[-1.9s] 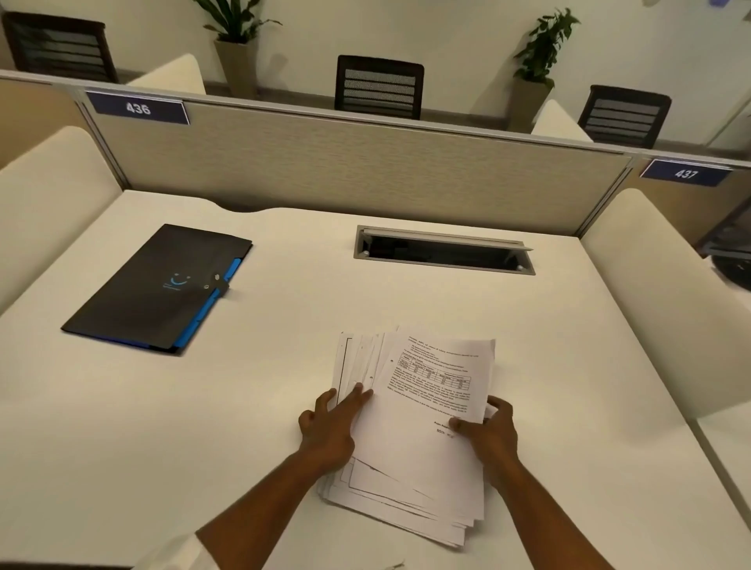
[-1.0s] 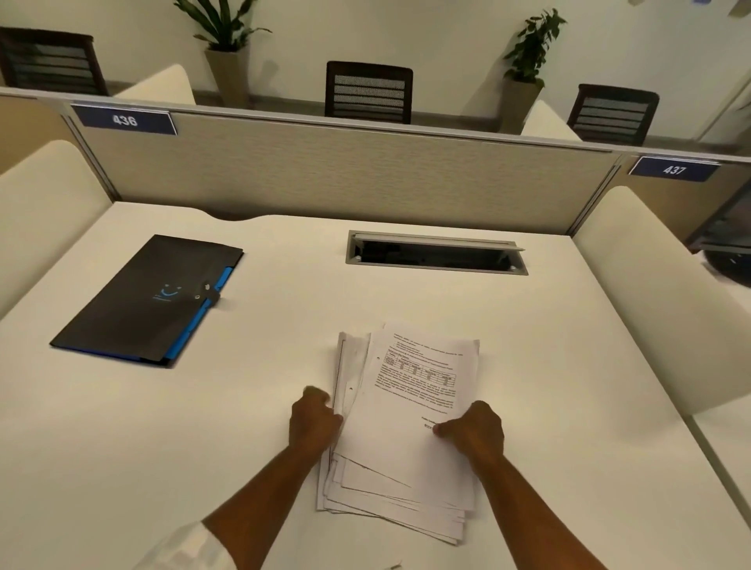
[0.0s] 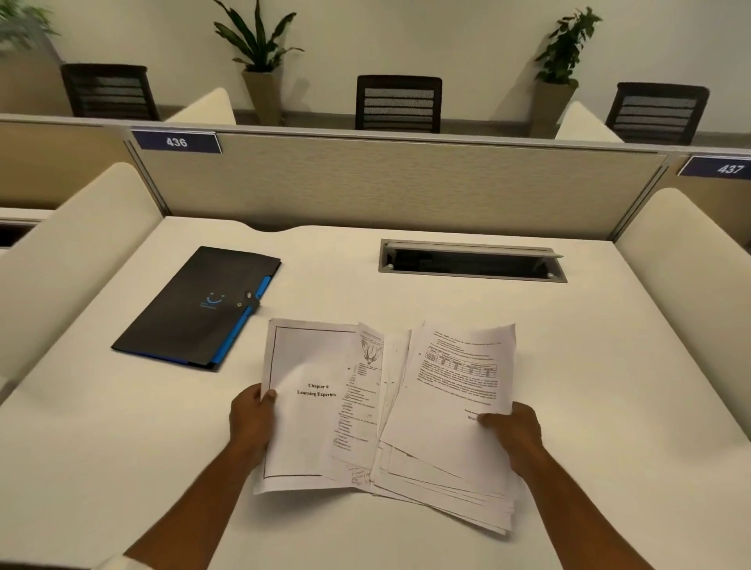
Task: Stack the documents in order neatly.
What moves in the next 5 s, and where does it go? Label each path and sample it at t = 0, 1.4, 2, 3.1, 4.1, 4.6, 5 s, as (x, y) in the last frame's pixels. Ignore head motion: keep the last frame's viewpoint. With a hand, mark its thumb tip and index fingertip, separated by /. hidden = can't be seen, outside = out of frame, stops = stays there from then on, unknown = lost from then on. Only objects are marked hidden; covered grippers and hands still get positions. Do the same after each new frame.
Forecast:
stack of white printed documents: (393, 417) (391, 421) (385, 415) (423, 346) (422, 324) (423, 322) (426, 335)
left hand: (270, 393)/(277, 397) (338, 397)/(302, 384) (355, 397)/(335, 385) (397, 338)/(370, 314) (387, 313)/(376, 294) (380, 306)/(375, 291) (376, 317)/(370, 302)
right hand: (479, 419)/(489, 407) (452, 402)/(473, 420) (429, 443)/(447, 395) (449, 351)/(477, 321) (446, 325)/(474, 303) (457, 315)/(476, 297) (469, 310)/(482, 300)

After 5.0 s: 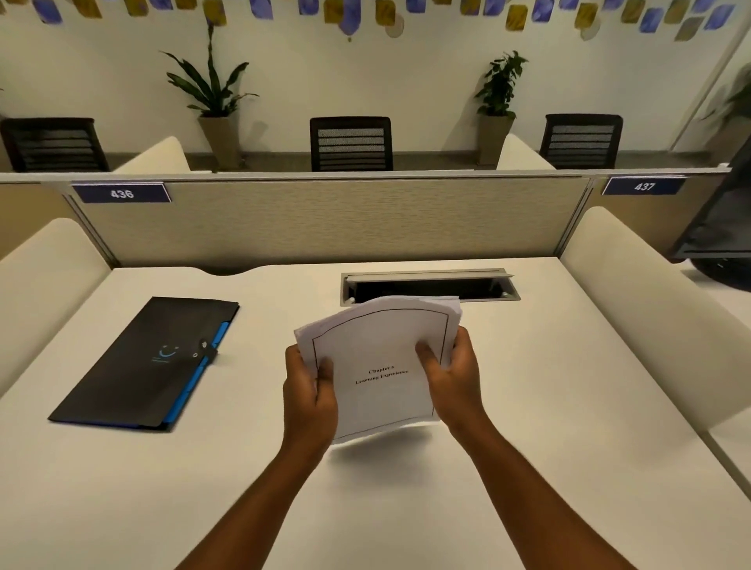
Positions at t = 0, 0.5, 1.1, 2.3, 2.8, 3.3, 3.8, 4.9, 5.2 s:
stack of white printed documents: (380, 371) (386, 379) (424, 344) (386, 409) (385, 400) (387, 408) (391, 406) (492, 393) (501, 373)
left hand: (328, 359)/(321, 345) (338, 395)/(337, 388) (344, 394)/(318, 411) (319, 414)/(304, 401) (316, 407)/(295, 388) (312, 414)/(304, 378) (329, 430)/(312, 407) (414, 364)/(430, 354) (501, 426)/(464, 370)
right hand: (420, 342)/(432, 330) (414, 388)/(424, 376) (426, 385)/(439, 373) (438, 410)/(461, 385) (442, 397)/(464, 378) (454, 399)/(454, 366) (444, 420)/(453, 404) (516, 382)/(532, 390) (533, 375)/(533, 374)

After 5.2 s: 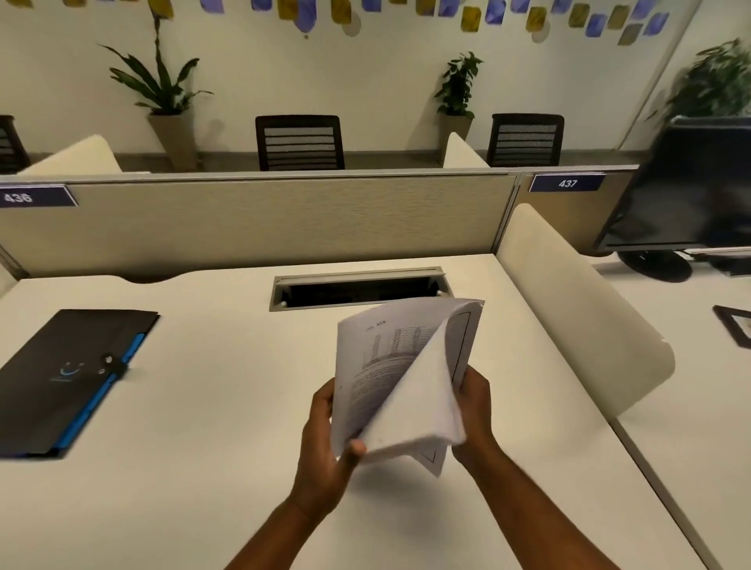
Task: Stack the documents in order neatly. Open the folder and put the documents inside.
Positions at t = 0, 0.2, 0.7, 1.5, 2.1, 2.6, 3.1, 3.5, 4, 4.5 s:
stack of white printed documents: (401, 376) (403, 375) (396, 373) (413, 367) (428, 371) (430, 367) (430, 366) stops
left hand: (363, 436)/(351, 376) (396, 421)/(362, 371) (348, 379)/(350, 364) (374, 384)/(371, 378) (402, 378)/(397, 381) (406, 374)/(387, 379) (395, 391)/(366, 391) (299, 409)/(281, 404) (130, 428)/(123, 425) outside/(5, 416)
right hand: (434, 376)/(431, 375) (437, 373)/(438, 361) (428, 376)/(449, 353) (456, 385)/(462, 375) (468, 373)/(480, 363) (464, 375)/(483, 369) (446, 391)/(471, 380) (383, 404)/(407, 381) (251, 408)/(274, 382) (116, 407)/(148, 379)

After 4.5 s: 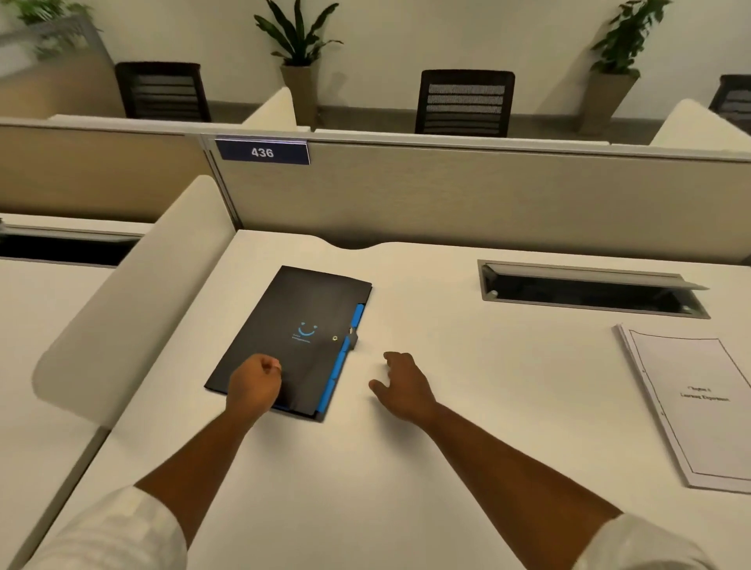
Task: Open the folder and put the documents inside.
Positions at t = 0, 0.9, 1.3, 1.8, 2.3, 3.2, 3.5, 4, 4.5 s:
stack of white printed documents: (702, 402) (702, 402) (702, 402) (702, 402) (702, 402) (697, 404) (687, 406) (692, 408) (694, 407)
black folder with blue dividers: (293, 338) (314, 362) (382, 388) (472, 447) (494, 472) (481, 458) stops
left hand: (273, 366)/(277, 369) (268, 333)/(248, 352) (332, 360)/(320, 380) (442, 432)/(420, 443) (488, 482)/(454, 477) (670, 420)/(674, 408) (649, 431)/(659, 406) (652, 439)/(662, 406) (672, 428)/(655, 399)
right hand: (369, 382)/(386, 356) (383, 339)/(374, 346) (455, 370)/(449, 367) (566, 437)/(551, 443) (608, 465)/(598, 452) outside outside outside outside

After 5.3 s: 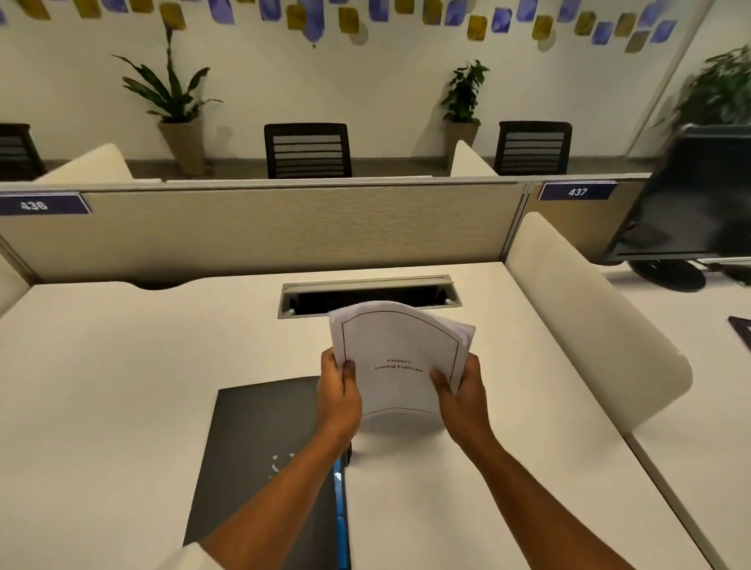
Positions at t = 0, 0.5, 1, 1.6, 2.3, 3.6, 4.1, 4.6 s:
stack of white printed documents: (398, 363) (403, 367) (403, 370) (402, 362) (408, 381) (406, 457) (398, 453) (384, 454)
black folder with blue dividers: (270, 472) (270, 472) (270, 472) (270, 472) (270, 472) (262, 490) (259, 483) (252, 483)
left hand: (348, 360)/(348, 349) (352, 355)/(351, 345) (357, 379)/(352, 370) (348, 361)/(347, 358) (300, 431)/(294, 427) (301, 480)/(298, 422) (291, 464)/(265, 425) (312, 477)/(272, 430)
right hand: (432, 370)/(449, 354) (441, 374)/(461, 351) (439, 374)/(457, 357) (442, 371)/(449, 352) (434, 404)/(436, 392) (437, 467)/(434, 454) (428, 464)/(425, 450) (417, 462)/(413, 445)

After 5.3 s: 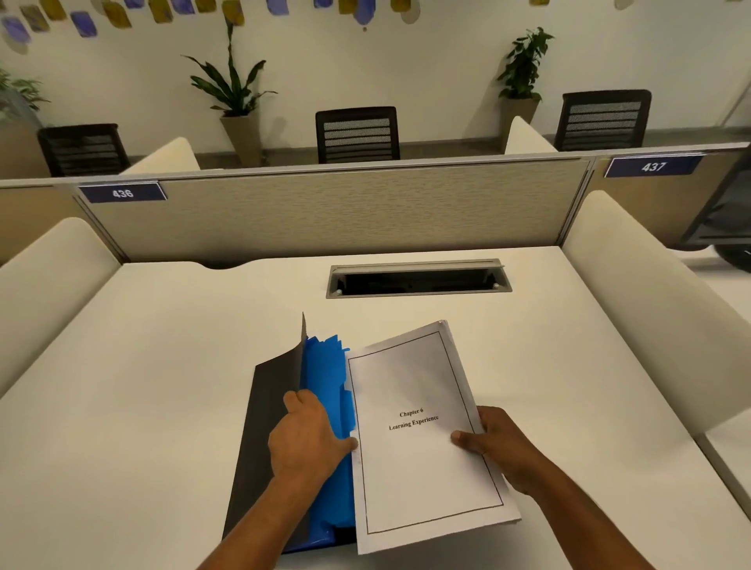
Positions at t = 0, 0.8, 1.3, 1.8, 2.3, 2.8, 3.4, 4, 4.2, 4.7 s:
stack of white printed documents: (419, 433) (414, 408) (389, 399) (368, 403) (364, 409) (363, 413) hidden hidden hidden hidden
black folder with blue dividers: (292, 444) (303, 433) (316, 433) (326, 431) (343, 437) (336, 439) (331, 440) (325, 435) stops
left hand: (364, 438)/(310, 402) (321, 422)/(330, 383) (321, 408)/(322, 376) (333, 407)/(329, 371) (348, 411)/(345, 373) (347, 412)/(337, 374) (370, 434)/(375, 405) (365, 457)/(369, 425) (366, 471)/(361, 421) (349, 537)/(360, 417)
right hand: (451, 435)/(447, 422) (446, 409)/(445, 398) (418, 391)/(429, 379) (383, 404)/(393, 390) (352, 415)/(361, 412) (360, 450)/(374, 428) (417, 435)/(431, 419) (396, 417)/(395, 412) (379, 419)/(385, 418) (373, 420)/(385, 425)

